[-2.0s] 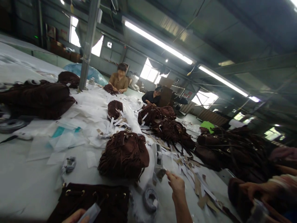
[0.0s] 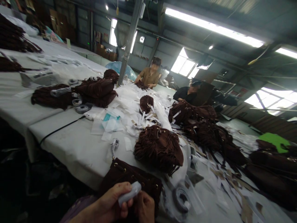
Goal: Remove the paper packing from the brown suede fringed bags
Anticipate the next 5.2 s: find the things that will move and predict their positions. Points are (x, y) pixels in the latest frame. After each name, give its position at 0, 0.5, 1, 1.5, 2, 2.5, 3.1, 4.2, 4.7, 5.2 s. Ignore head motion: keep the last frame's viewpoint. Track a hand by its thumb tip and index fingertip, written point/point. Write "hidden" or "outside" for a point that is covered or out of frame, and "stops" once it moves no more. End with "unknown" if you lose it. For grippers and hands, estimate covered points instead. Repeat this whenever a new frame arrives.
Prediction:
left hand: (133, 184)/(131, 191) (133, 183)/(130, 189) (131, 188)/(134, 195) (133, 193)/(135, 187) (123, 197)/(130, 187) (124, 200)/(128, 197) (128, 190)/(127, 192) unknown
right hand: (139, 187)/(135, 202) (142, 191)/(136, 190) (134, 191)/(132, 196) (130, 191)/(125, 190) (130, 189)/(127, 197) (130, 193)/(126, 198) (129, 188)/(124, 192) (201, 170)/(200, 176) (204, 187)/(204, 195) unknown

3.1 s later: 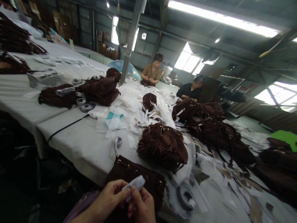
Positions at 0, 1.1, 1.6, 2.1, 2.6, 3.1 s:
right hand: (134, 186)/(129, 189) (208, 169)/(207, 175) (212, 186)/(211, 195) unknown

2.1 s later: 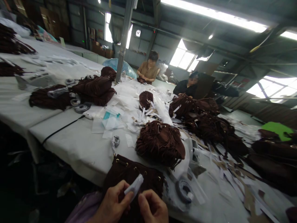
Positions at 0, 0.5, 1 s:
left hand: (134, 190)/(131, 196) (129, 195)/(131, 198) (133, 192)/(131, 198)

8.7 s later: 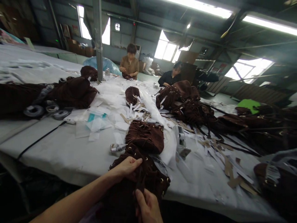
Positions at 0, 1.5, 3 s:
brown suede fringed bag: (137, 183) (138, 176) (142, 157)
left hand: (146, 162)/(142, 174) (140, 160)/(141, 166) (124, 163)/(123, 155)
right hand: (137, 186)/(133, 196) (150, 187)/(145, 178) unknown

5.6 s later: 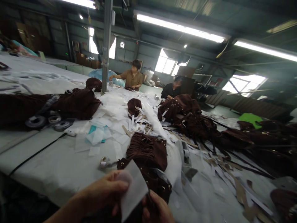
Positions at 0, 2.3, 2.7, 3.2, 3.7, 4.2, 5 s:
brown suede fringed bag: (148, 185) (123, 184) stops
white wrapping paper piece: (132, 189) (134, 198) (134, 200) (129, 213) (119, 214) (119, 200) (121, 202)
left hand: (127, 186)/(132, 186) (137, 202)/(134, 203) (139, 199)/(135, 206) (134, 207)/(134, 205) (125, 206)/(120, 199) (122, 197)/(123, 192) (121, 206)/(129, 196)
right hand: (150, 189)/(143, 188) (142, 209)/(140, 209) (137, 212)/(132, 208) (137, 202)/(134, 208) (125, 193)/(120, 202) (125, 185)/(120, 190) (123, 188)/(125, 201)

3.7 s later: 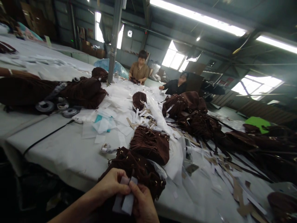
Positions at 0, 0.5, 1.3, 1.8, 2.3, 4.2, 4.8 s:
white wrapping paper piece: (125, 197) (125, 185) (126, 187) (128, 187) (130, 188) stops
left hand: (131, 191)/(126, 184) (128, 182)/(128, 179) (126, 190)/(133, 183) unknown
right hand: (131, 180)/(126, 187) (131, 173)/(125, 177) (129, 175)/(130, 187) unknown

